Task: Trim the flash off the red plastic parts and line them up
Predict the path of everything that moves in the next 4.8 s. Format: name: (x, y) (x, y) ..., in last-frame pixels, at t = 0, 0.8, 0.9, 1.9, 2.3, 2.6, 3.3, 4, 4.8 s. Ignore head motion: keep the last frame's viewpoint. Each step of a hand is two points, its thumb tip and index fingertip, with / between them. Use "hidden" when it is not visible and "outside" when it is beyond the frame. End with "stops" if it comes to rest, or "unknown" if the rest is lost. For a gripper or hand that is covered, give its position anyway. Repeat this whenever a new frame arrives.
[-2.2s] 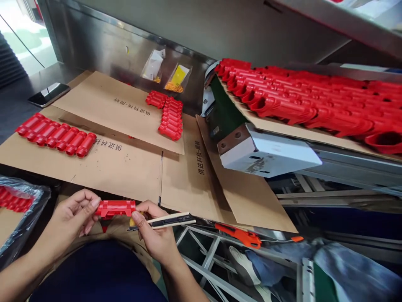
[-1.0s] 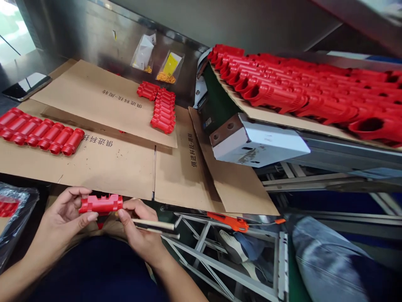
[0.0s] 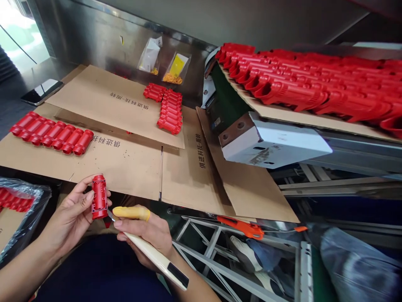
cream-handled craft knife: (148, 250) (137, 262) (138, 262) (144, 245) (146, 239) (139, 245) (140, 251) (166, 205) (150, 248)
red plastic tube part: (99, 197) (101, 209) (102, 209) (102, 207) (106, 204) (103, 204) (104, 205) (103, 218) (94, 202)
left hand: (98, 192)/(99, 177) (106, 196)/(114, 190) (107, 196)/(114, 191) (107, 195)/(117, 192) (105, 200)/(100, 194) (107, 206)/(103, 202) (108, 207)/(103, 204) (105, 203)/(109, 192) (103, 204)/(99, 195)
right hand: (117, 235)/(112, 223) (102, 248)/(90, 236) (102, 248)/(92, 236) unknown

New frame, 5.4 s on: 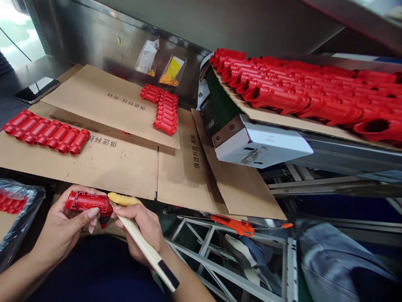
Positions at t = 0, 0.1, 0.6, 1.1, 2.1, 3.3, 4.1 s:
cream-handled craft knife: (144, 247) (139, 258) (151, 241) (141, 253) (150, 246) (152, 263) (149, 259)
red plastic tube part: (89, 203) (89, 201) (90, 208) (89, 212) (90, 212) (97, 207) (99, 205)
left hand: (99, 205)/(93, 196) (99, 203)/(94, 200) (104, 209)/(92, 200) (103, 211)/(92, 206) (108, 213)/(97, 200) (98, 204)/(97, 186) (93, 199)/(99, 184)
right hand: (118, 221)/(113, 214) (117, 222)/(110, 215) (123, 226)/(119, 217) (120, 223)/(113, 211) (121, 225)/(116, 213) (115, 232)/(106, 225) (112, 243)/(106, 231)

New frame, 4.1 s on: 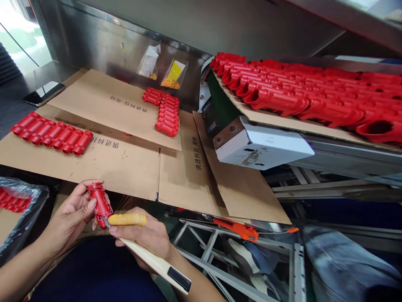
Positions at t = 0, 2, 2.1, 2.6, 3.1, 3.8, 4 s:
cream-handled craft knife: (149, 258) hidden (190, 229) (164, 229) (159, 226) (147, 259) (149, 257)
red plastic tube part: (100, 205) (92, 146) stops
red plastic tube part: (151, 100) (146, 113) (146, 115) (110, 219) (110, 206) (98, 201) (97, 201)
red plastic tube part: (153, 96) (141, 110) stops
red plastic tube part: (155, 91) (144, 105) stops
left hand: (95, 198)/(101, 184) (135, 121)/(142, 115) (135, 129)/(138, 125) (109, 212)/(111, 202) (105, 211)/(101, 200) (100, 195)/(100, 185) (99, 196)/(100, 184)

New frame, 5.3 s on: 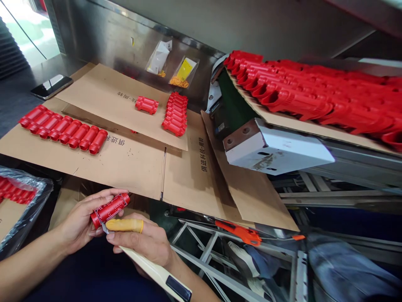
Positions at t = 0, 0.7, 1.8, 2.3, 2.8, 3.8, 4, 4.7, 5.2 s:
cream-handled craft knife: (147, 266) (162, 267) (151, 255) (180, 218) (161, 252) (164, 279) (154, 252) (173, 233) (161, 254)
red plastic tube part: (111, 209) (110, 202) (111, 207) (109, 219) (99, 201) (101, 199) (100, 208) stops
left hand: (116, 194)/(126, 191) (112, 193)/(112, 184) (115, 210)/(105, 203) (112, 203)/(120, 192) (111, 203)/(108, 193) (111, 202)/(104, 199) (117, 214)/(105, 200) (113, 207)/(108, 197) (114, 211)/(109, 199)
right hand: (109, 248)/(104, 235) (120, 244)/(115, 235) (125, 225)/(120, 214) (141, 200)/(136, 201) (133, 221)/(129, 208) (122, 259)/(114, 251) (129, 223)/(125, 211) (147, 206)/(144, 199) (130, 227)/(124, 218)

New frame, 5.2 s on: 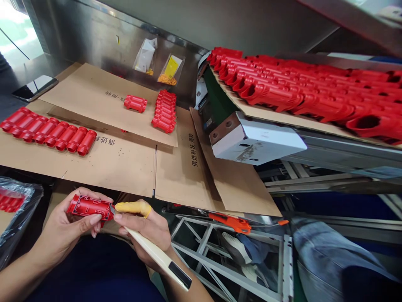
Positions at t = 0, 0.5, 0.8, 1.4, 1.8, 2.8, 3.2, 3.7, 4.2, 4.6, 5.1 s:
cream-handled craft knife: (151, 249) (152, 251) (154, 243) (164, 225) (166, 226) (187, 205) (163, 219) (162, 228) (158, 227) (150, 228) (162, 239)
red plastic tube part: (91, 208) (91, 208) (91, 207) (99, 205) (104, 170) (96, 145) stops
red plastic tube part: (134, 106) (134, 106) (134, 106) (134, 106) (134, 106) (143, 162) (119, 201) (115, 207) (114, 204) (101, 204) (97, 201)
left hand: (103, 211)/(99, 200) (103, 212)/(99, 201) (102, 208)/(96, 197) (100, 202)/(102, 179) (110, 175)/(104, 160) (135, 165)/(131, 163) (105, 190)/(101, 202) (98, 197)/(95, 207) (101, 208)/(94, 192) (105, 207)/(98, 192) (95, 198)/(89, 181)
right hand: (121, 226)/(113, 217) (121, 227)/(114, 217) (121, 229)/(115, 220) (139, 202)/(134, 198) (139, 203)/(134, 199) (157, 191)/(153, 186) (133, 208)/(132, 215) (129, 214)/(128, 220) (127, 212)/(124, 215) (118, 217)/(116, 215) (136, 214)/(132, 209)

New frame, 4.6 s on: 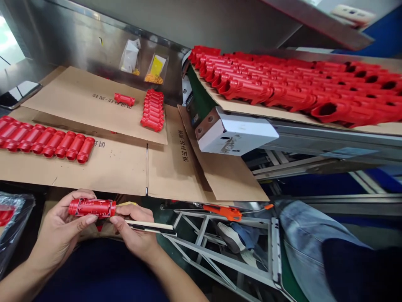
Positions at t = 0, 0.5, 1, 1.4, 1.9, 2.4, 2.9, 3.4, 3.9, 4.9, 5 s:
cream-handled craft knife: (144, 226) (156, 235) (141, 251) (132, 261) (133, 255) (147, 261) (136, 252) (138, 252) (140, 252) (138, 206) (133, 210)
red plastic tube part: (92, 207) (89, 205) (89, 203) (91, 211) (92, 212) (89, 202) (82, 202) (81, 204) (81, 204) (88, 209) (88, 209)
left hand: (98, 210)/(91, 196) (88, 202)/(82, 186) (89, 195)/(92, 183) (99, 196)/(111, 193) (99, 198)/(110, 194) (91, 191)/(94, 184) (89, 205)/(71, 196) (89, 207)/(72, 198) (86, 205)/(72, 196) (91, 207)/(84, 195) (91, 205)/(83, 194)
right hand: (112, 218)/(110, 217) (130, 214)/(125, 209) (112, 238)/(104, 229) (98, 247)/(85, 237) (102, 242)/(93, 238) (103, 255)/(98, 244) (112, 228)/(105, 216) (113, 228)/(105, 216) (114, 231)/(110, 218) (123, 207)/(118, 205) (128, 222)/(118, 224)

